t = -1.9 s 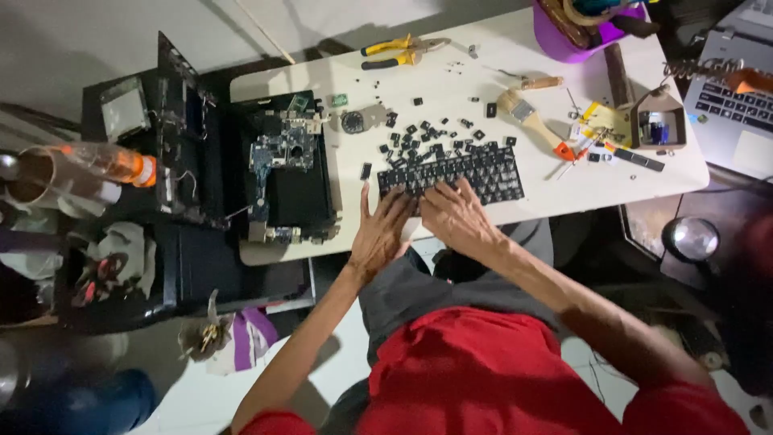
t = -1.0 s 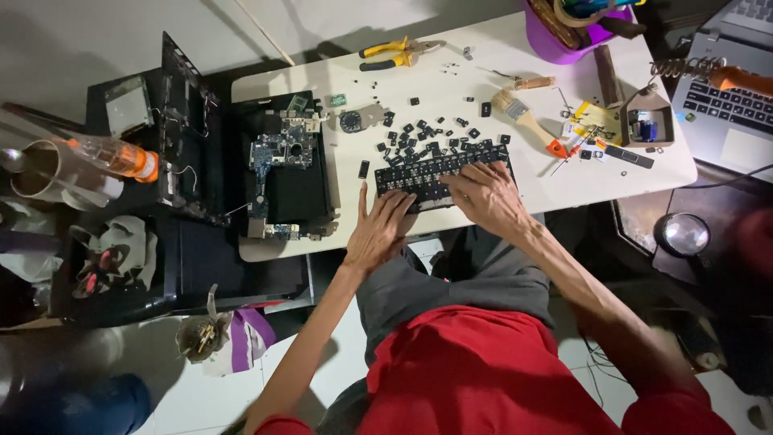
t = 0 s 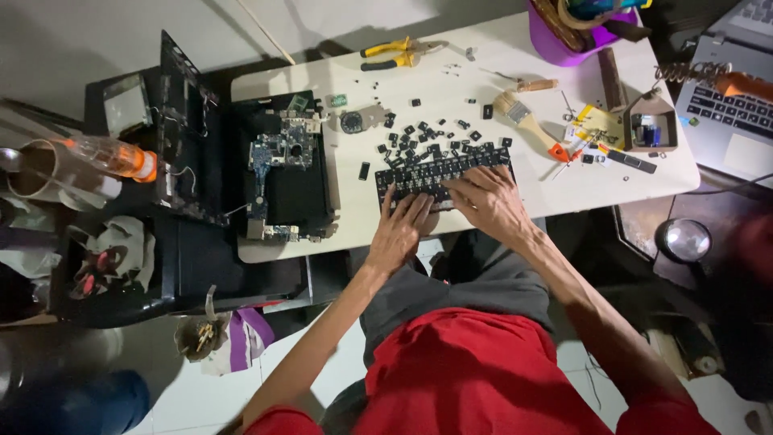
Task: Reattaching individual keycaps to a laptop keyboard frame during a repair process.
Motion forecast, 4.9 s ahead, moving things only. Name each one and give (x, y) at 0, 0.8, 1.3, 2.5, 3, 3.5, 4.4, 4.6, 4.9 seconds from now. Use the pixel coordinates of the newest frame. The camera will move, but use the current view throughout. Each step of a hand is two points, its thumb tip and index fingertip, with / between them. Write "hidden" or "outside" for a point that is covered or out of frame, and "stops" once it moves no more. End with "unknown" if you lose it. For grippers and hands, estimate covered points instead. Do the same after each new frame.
left hand: (419, 221)/(432, 198) (398, 207)/(390, 181) (379, 194)/(372, 175) (368, 193)/(365, 176) (377, 193)/(374, 181) stops
right hand: (450, 190)/(448, 188) (512, 172)/(506, 168) (511, 173)/(508, 170) (512, 173)/(507, 168) (513, 169)/(511, 164) (510, 167)/(511, 160) (509, 169)/(508, 162) stops

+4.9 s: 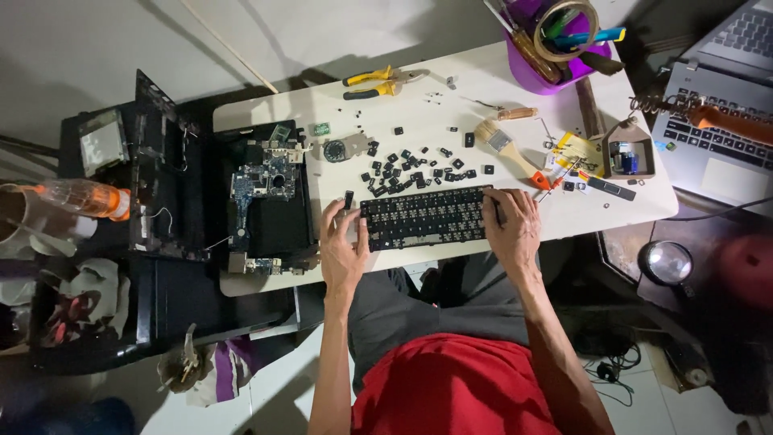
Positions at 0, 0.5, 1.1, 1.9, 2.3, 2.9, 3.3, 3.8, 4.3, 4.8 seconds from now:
left hand: (363, 221)/(359, 212) (361, 221)/(358, 215) (362, 222)/(358, 213) (359, 222)/(355, 212) (360, 222)/(357, 211) (357, 221)/(353, 207) (351, 221)/(343, 201) (356, 217)/(348, 198) (363, 173)/(363, 162) (371, 160)/(364, 159)

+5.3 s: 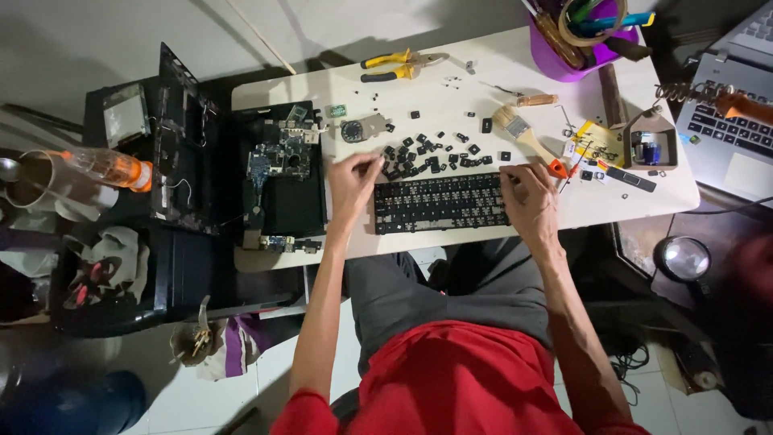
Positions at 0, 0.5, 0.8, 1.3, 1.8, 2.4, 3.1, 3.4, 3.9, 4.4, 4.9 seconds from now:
small black keycap: (383, 157) (381, 193) (379, 194) (381, 196) (379, 200) (379, 201) (385, 192) (385, 189) (386, 187) hidden hidden
left hand: (387, 152)/(384, 152) (381, 195)/(383, 200) (378, 195)/(381, 202) (371, 204)/(370, 196) (376, 206)/(375, 199) (377, 208)/(377, 202) (387, 212)/(372, 189) (378, 206)/(382, 181) stops
right hand: (504, 177)/(502, 169) (397, 196)/(393, 189) (385, 199)/(383, 189) (390, 196)/(386, 193) (388, 192)/(386, 190) (389, 194)/(388, 195) (390, 193)/(390, 190) (391, 194)/(393, 191) (393, 190)/(394, 188) (387, 203)/(395, 201) (391, 202)/(394, 201)

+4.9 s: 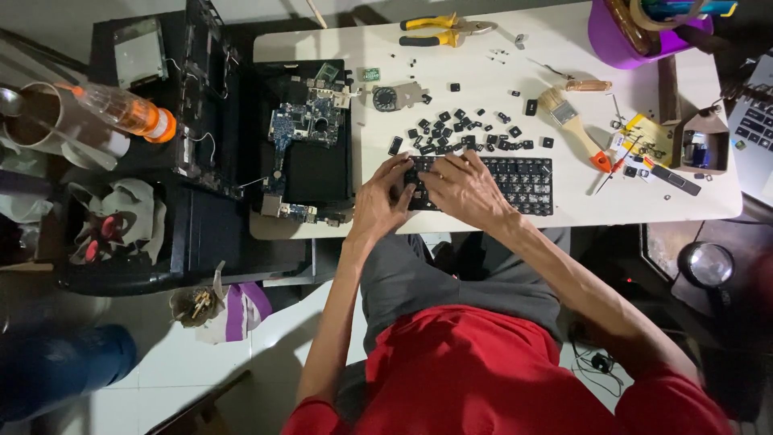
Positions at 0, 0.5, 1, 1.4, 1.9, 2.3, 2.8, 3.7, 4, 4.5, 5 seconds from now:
left hand: (414, 188)/(416, 164) (408, 186)/(416, 163) (409, 185)/(414, 163) (408, 183)/(410, 167) (412, 185)/(409, 169) (406, 187)/(411, 170) (408, 185)/(410, 167) (413, 192)/(416, 180) (407, 188)/(414, 176) (398, 176)/(403, 171) (405, 178)/(411, 169)
right hand: (425, 182)/(427, 182) (420, 177)/(422, 173) (423, 176)/(423, 174) (424, 171)/(426, 176) (417, 171)/(428, 167) (420, 178)/(428, 180) (409, 189)/(428, 193) (432, 168)/(430, 181) (425, 165)/(426, 181) (430, 165)/(431, 171) (429, 161)/(429, 159)

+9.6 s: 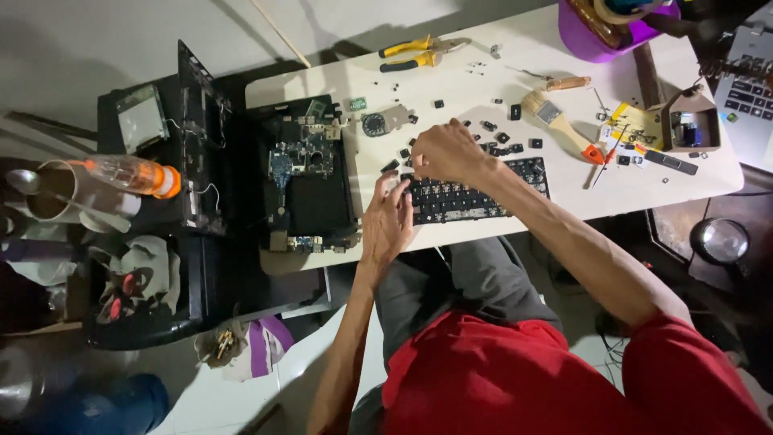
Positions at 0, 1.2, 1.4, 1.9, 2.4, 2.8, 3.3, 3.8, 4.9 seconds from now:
right hand: (422, 169)/(422, 171) (416, 179)/(418, 178) (417, 178)/(417, 176) (416, 171)/(415, 171) (418, 178)/(421, 168) (414, 166)/(415, 160) (419, 184)/(418, 181) (419, 188)/(420, 182) (416, 192)/(426, 170)

